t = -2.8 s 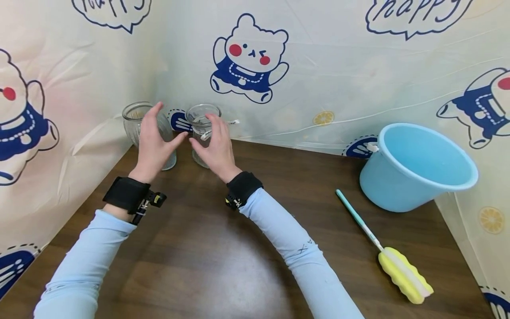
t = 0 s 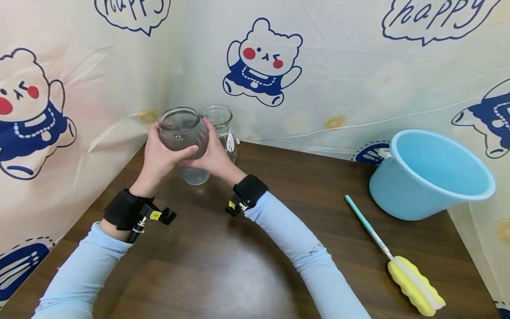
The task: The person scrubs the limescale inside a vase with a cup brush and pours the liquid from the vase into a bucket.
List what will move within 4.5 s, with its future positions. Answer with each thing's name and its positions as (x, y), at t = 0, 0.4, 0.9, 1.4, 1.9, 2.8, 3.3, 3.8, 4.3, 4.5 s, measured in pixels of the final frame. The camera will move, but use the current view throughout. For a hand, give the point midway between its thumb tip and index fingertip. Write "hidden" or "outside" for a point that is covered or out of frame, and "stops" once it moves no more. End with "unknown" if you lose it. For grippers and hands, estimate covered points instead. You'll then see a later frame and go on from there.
ribbed gray glass vase: (186, 144) (208, 146) (238, 159) (275, 176) (294, 195) (295, 214) stops
left hand: (172, 133) (194, 137) (227, 150) (265, 168) (285, 191) (286, 211) stops
right hand: (184, 140) (207, 144) (237, 156) (273, 175) (292, 197) (292, 215) (297, 217) (321, 211) (329, 211) (335, 208)

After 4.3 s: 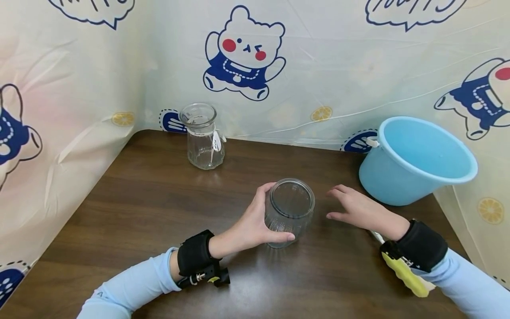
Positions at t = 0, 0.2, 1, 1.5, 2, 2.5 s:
cup brush with yellow sponge and teal handle: (382, 242) (382, 242) (383, 243) (384, 243) (389, 241) (398, 239)
right hand: (321, 206) (326, 201) (340, 198) (339, 203) (345, 198) (358, 186)

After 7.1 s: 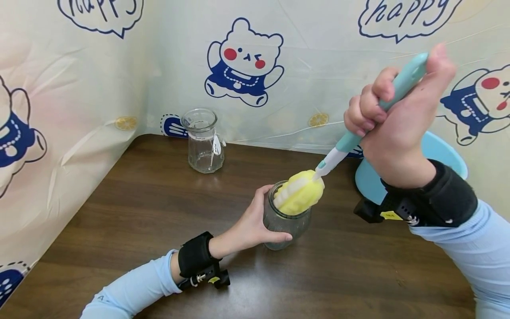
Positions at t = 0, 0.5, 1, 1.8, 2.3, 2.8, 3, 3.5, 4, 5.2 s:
cup brush with yellow sponge and teal handle: hidden (313, 172) (303, 183) (299, 194) (308, 173) (306, 185) (302, 197) (297, 201) (310, 189) (301, 201)

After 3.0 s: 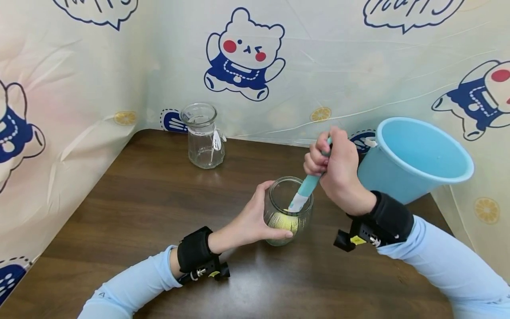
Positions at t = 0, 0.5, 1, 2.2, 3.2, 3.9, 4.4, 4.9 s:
cup brush with yellow sponge and teal handle: (303, 195) (298, 199) (311, 188) (301, 199) (304, 196) (298, 203) (317, 186) (313, 189)
right hand: (321, 142) (316, 155) (358, 134) (326, 160) (331, 159) (309, 168) (377, 149) (367, 158)

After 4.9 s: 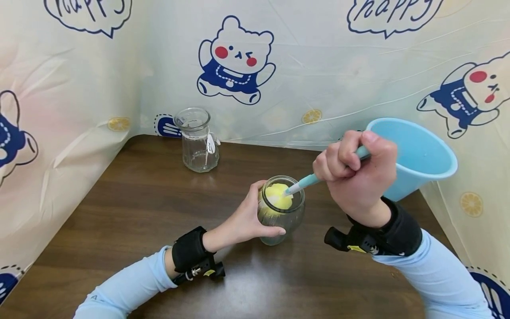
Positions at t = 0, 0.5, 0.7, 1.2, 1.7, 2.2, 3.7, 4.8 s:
cup brush with yellow sponge and teal handle: (300, 185) (287, 200) (281, 205) (282, 200) (296, 191) (286, 201) (285, 176) (279, 196)
right hand: (349, 154) (303, 177) (291, 188) (299, 178) (341, 187) (314, 206) (278, 140) (268, 161)

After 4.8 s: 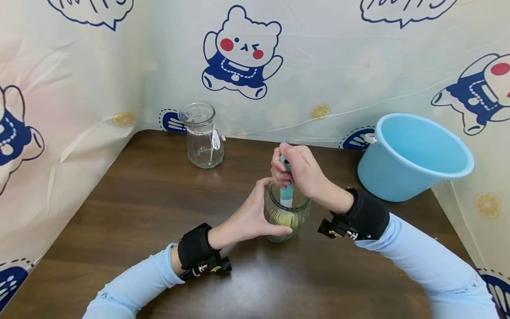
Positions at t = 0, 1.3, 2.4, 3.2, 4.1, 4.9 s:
cup brush with yellow sponge and teal handle: (286, 196) (287, 179) (294, 185) (306, 166) (289, 198) (313, 172)
right hand: (275, 159) (268, 120) (293, 128) (317, 95) (287, 147) (344, 107)

